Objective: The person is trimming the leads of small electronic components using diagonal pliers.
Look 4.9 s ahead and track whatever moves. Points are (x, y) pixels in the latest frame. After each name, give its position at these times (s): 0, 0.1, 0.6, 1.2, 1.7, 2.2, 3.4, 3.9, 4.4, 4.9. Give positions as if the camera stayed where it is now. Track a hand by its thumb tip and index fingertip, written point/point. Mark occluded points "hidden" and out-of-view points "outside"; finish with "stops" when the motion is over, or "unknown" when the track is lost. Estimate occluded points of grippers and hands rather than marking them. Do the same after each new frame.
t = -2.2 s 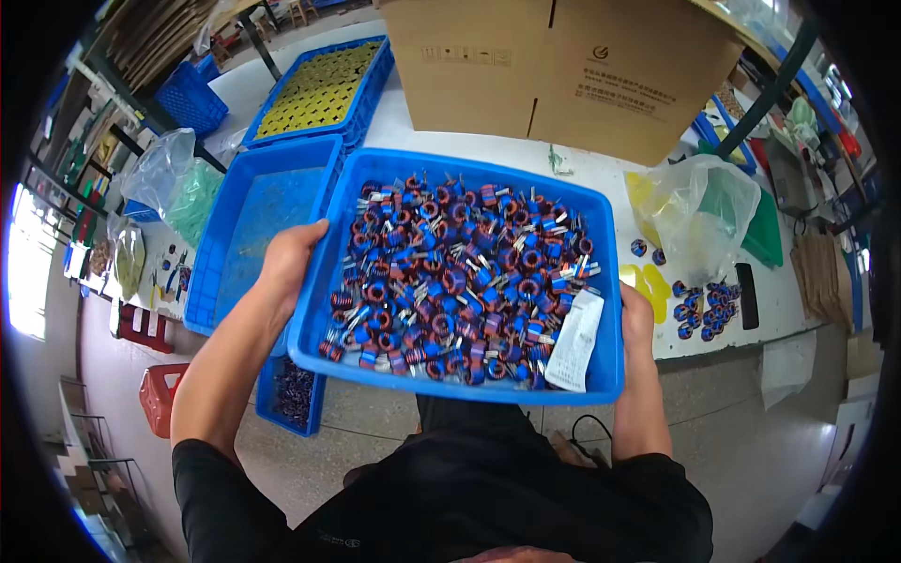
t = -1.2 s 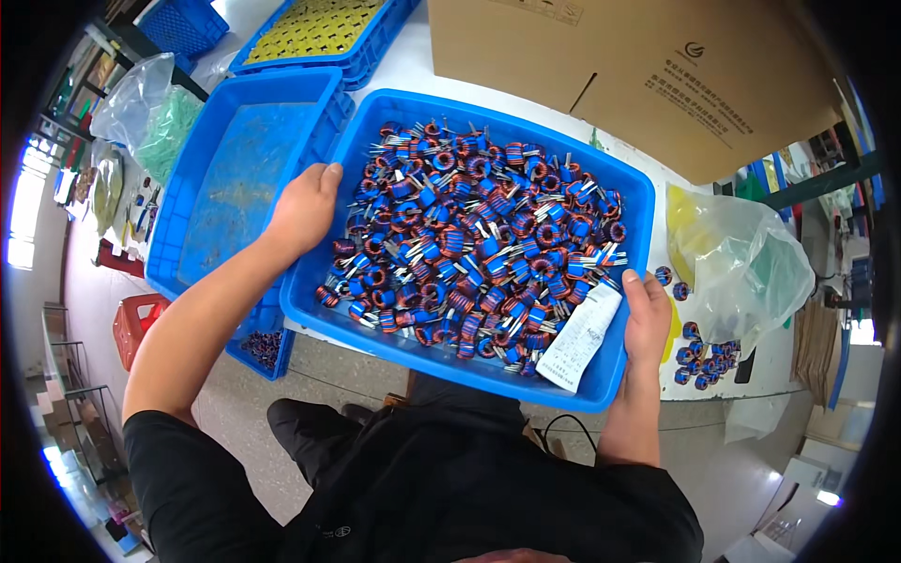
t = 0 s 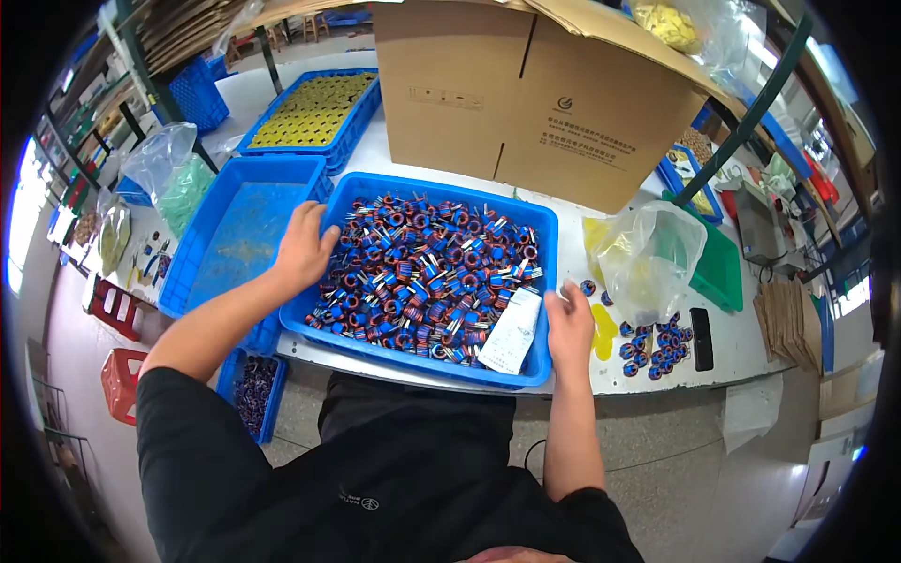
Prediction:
blue crate full of wire-wound inductors: (425, 279) (434, 280) (424, 282) (433, 259) (437, 253) (439, 251) stops
yellow-handled pliers: hidden hidden hidden (425, 342) (415, 340) (423, 366) (551, 384) (556, 366) (540, 352) (544, 360)
white paper slip: (511, 331) (512, 331) (516, 328) (526, 284) (524, 288) stops
left hand: (332, 229)/(323, 205) (353, 269)/(351, 238) (400, 358)/(382, 344) (422, 298)/(390, 294) (422, 301)/(389, 296) (416, 315)/(390, 309) (418, 315)/(403, 298) (448, 264)/(447, 247) (475, 254)/(471, 240) (476, 239)/(481, 215)
right hand: (549, 298)/(562, 288) (549, 331)/(564, 313) (486, 373)/(506, 366) (448, 383)/(452, 371) (416, 370)/(418, 351) (432, 392)/(428, 377) (552, 393)/(541, 381) (548, 377)/(549, 368) (535, 364)/(539, 346) (531, 363)/(536, 351)

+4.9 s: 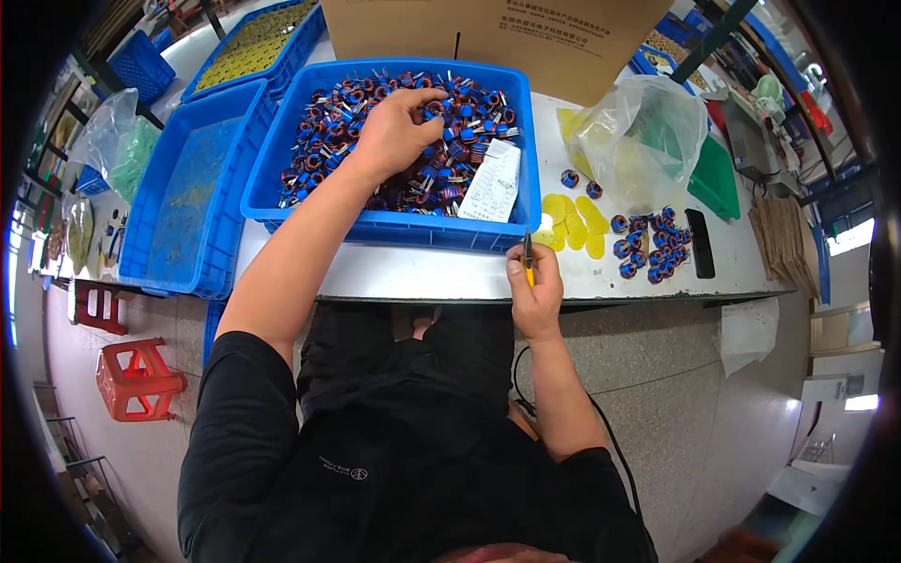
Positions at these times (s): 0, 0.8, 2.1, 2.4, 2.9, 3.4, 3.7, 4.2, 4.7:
yellow-handled pliers: (528, 259) (544, 250) (540, 254) (542, 255) (544, 250) (542, 250) (577, 254) (519, 132) (544, 98)
white paper slip: (491, 182) (491, 182) (491, 182) (491, 182) (491, 182) (491, 181) (525, 142) (456, 164) (417, 83)
left hand: (433, 130)/(438, 105) (457, 142)/(460, 149) (471, 202)/(455, 186) (465, 199)/(451, 183) (470, 187)/(458, 178) (490, 143)/(485, 140) (491, 111)/(494, 116) (467, 119)/(467, 108) (387, 93)/(390, 104)
right hand: (513, 265)/(517, 251) (526, 255)/(528, 251) (521, 259)/(522, 250) (522, 259)/(522, 250) (526, 254)/(525, 246) (524, 256)/(523, 248) (556, 254)/(556, 247) (512, 152)/(518, 127) (504, 106)/(507, 99)

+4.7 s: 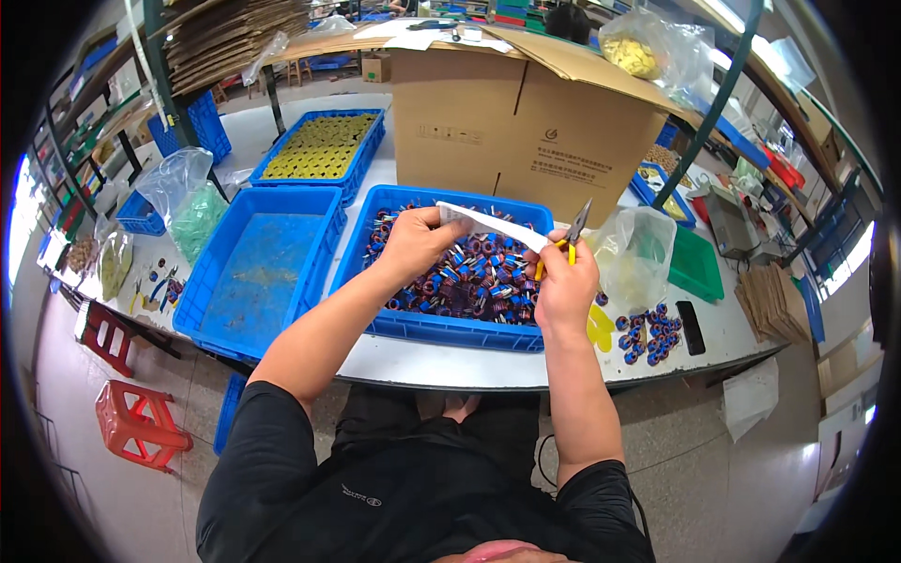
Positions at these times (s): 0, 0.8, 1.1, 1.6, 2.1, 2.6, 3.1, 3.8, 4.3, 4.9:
yellow-handled pliers: (572, 236) (528, 215) (571, 90) outside outside (409, 76) (412, 84) (428, 20) (430, 32) (451, 41)
white paper slip: (493, 225) (443, 191) (531, 130) (465, 4) outside (412, 49) (415, 54) (411, 23) (415, 23) (420, 31)
left hand: (464, 227)/(463, 234) (418, 176)/(416, 192) (367, 53)/(369, 47) (391, 30)/(385, 28) (391, 28)/(384, 33) (391, 29)/(385, 36) (389, 27)/(385, 35) (386, 27)/(383, 34) (390, 29)/(388, 32) (388, 31)/(390, 29)
right hand: (546, 243)/(548, 238) (499, 208)/(503, 195) (546, 97)/(551, 82) outside outside (427, 74)/(424, 67) (430, 81)/(423, 74) (443, 24)/(435, 15) (440, 33)/(430, 23) (443, 53)/(445, 41)

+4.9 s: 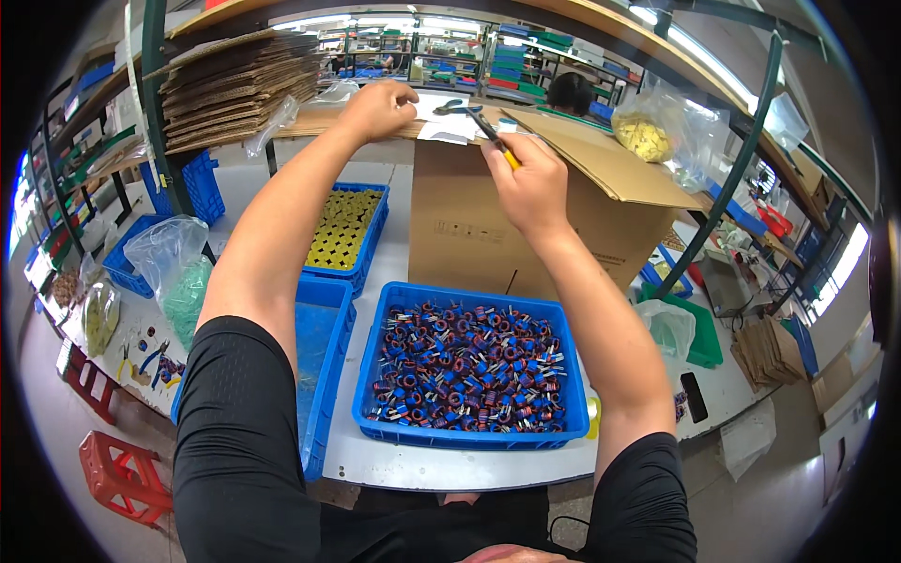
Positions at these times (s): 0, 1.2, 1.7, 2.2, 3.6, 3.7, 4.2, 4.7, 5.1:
yellow-handled pliers: (497, 142) (511, 475) (508, 482) (506, 486) (507, 494) (507, 496) (511, 499) (520, 504) (596, 445)
blue and copper toroidal inductor: hidden (472, 461) (475, 469) (474, 470) (475, 484) (475, 485) (481, 487) (495, 499) (478, 490)
left hand: (412, 110)/(412, 106) (478, 472)/(481, 448) (477, 480)/(480, 456) (479, 479)/(479, 457) (481, 495)/(485, 470) (482, 496)/(486, 471) (488, 494)/(494, 475) (486, 495)/(501, 487) (475, 487)/(485, 481)
right hand: (487, 156)/(490, 141) (505, 483)/(503, 473) (499, 489)/(499, 481) (497, 492)/(499, 485) (500, 498)/(503, 488) (501, 499)/(503, 489) (504, 504)/(505, 495) (506, 509)/(510, 499) (586, 452)/(593, 444)

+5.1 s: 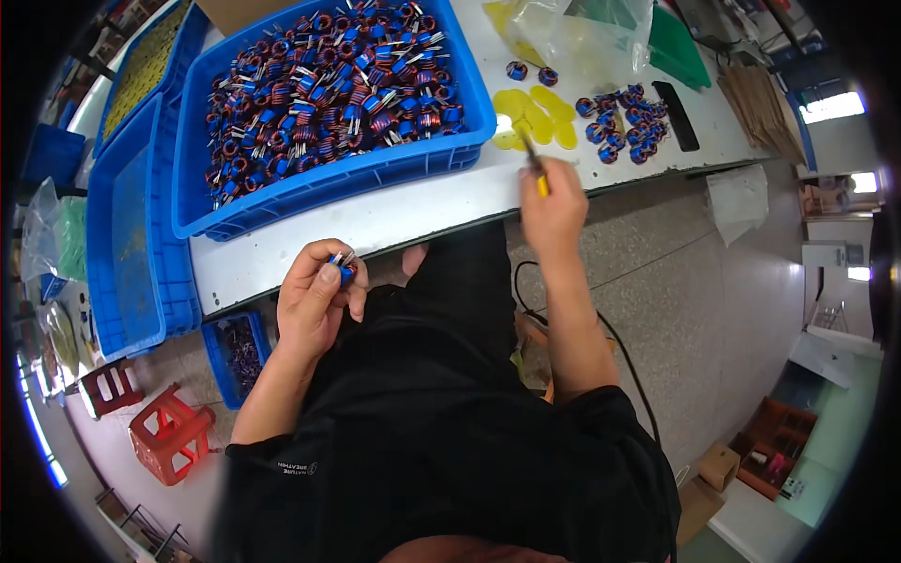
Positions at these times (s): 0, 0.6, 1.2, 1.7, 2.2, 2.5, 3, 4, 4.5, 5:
yellow-handled pliers: (536, 166) (546, 138) (473, 230) (428, 259) (418, 283) (432, 268) (435, 261) (436, 272) (438, 275) (429, 281)
blue and copper toroidal inductor: (341, 270) (356, 275) (379, 276) (371, 277) (372, 278) (376, 273) (380, 268) (384, 283) (389, 286) (380, 293)
small yellow disc: hidden hidden (428, 225) (381, 247) (375, 258) (388, 247) (392, 242) (396, 255) (398, 257) (386, 268)
left hand: (332, 267)/(349, 252) (352, 248)/(366, 241) (376, 256)/(386, 250) (363, 257)/(376, 253) (358, 258)/(371, 256) (364, 256)/(375, 251) (363, 260)/(368, 239) (369, 273)/(384, 253) (374, 277)/(382, 253) (378, 280)/(379, 274)
right hand: (522, 177)/(530, 164) (555, 149)/(561, 135) (450, 232)/(447, 217) (402, 260)/(398, 242) (394, 271)/(389, 267) (401, 265)/(397, 252) (402, 260)/(400, 241) (409, 272)/(401, 255) (411, 274)/(403, 259) (409, 287)/(396, 269)

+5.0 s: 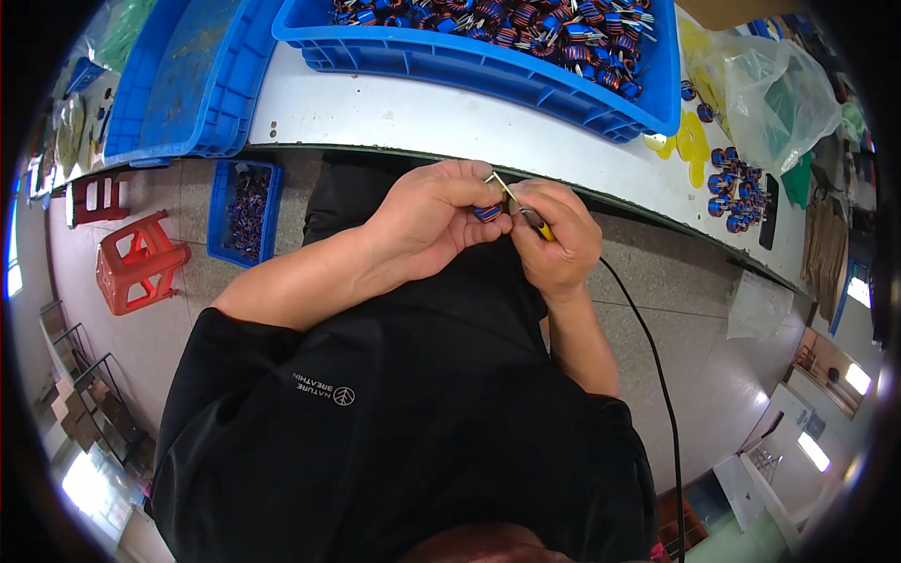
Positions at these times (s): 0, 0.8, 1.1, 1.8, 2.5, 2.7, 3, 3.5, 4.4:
yellow-handled pliers: (538, 224) (507, 282) (490, 307) (482, 314) (504, 300) (501, 299) (493, 298) (479, 286) (515, 209)
blue and copper toroidal inductor: (489, 210) (481, 244) (470, 255) (469, 264) (479, 257) (482, 259) (470, 261) (465, 248) (463, 187)
small yellow disc: (504, 187) (499, 226) (487, 250) (485, 260) (500, 250) (499, 250) (489, 251) (484, 239) (473, 173)
left hand: (494, 195)/(497, 189) (491, 231)/(479, 219) (476, 251)/(472, 232) (476, 267)/(476, 237) (478, 264)/(489, 243) (478, 253)/(492, 243) (469, 238)/(486, 242) (474, 232)/(485, 228) (457, 204)/(468, 159)
right hand: (510, 217)/(515, 194) (510, 252)/(508, 243) (499, 265)/(502, 261) (490, 277)/(497, 273) (502, 276)/(506, 263) (503, 274)/(506, 262) (497, 274)/(499, 264) (499, 265)/(498, 255) (500, 211)/(508, 191)

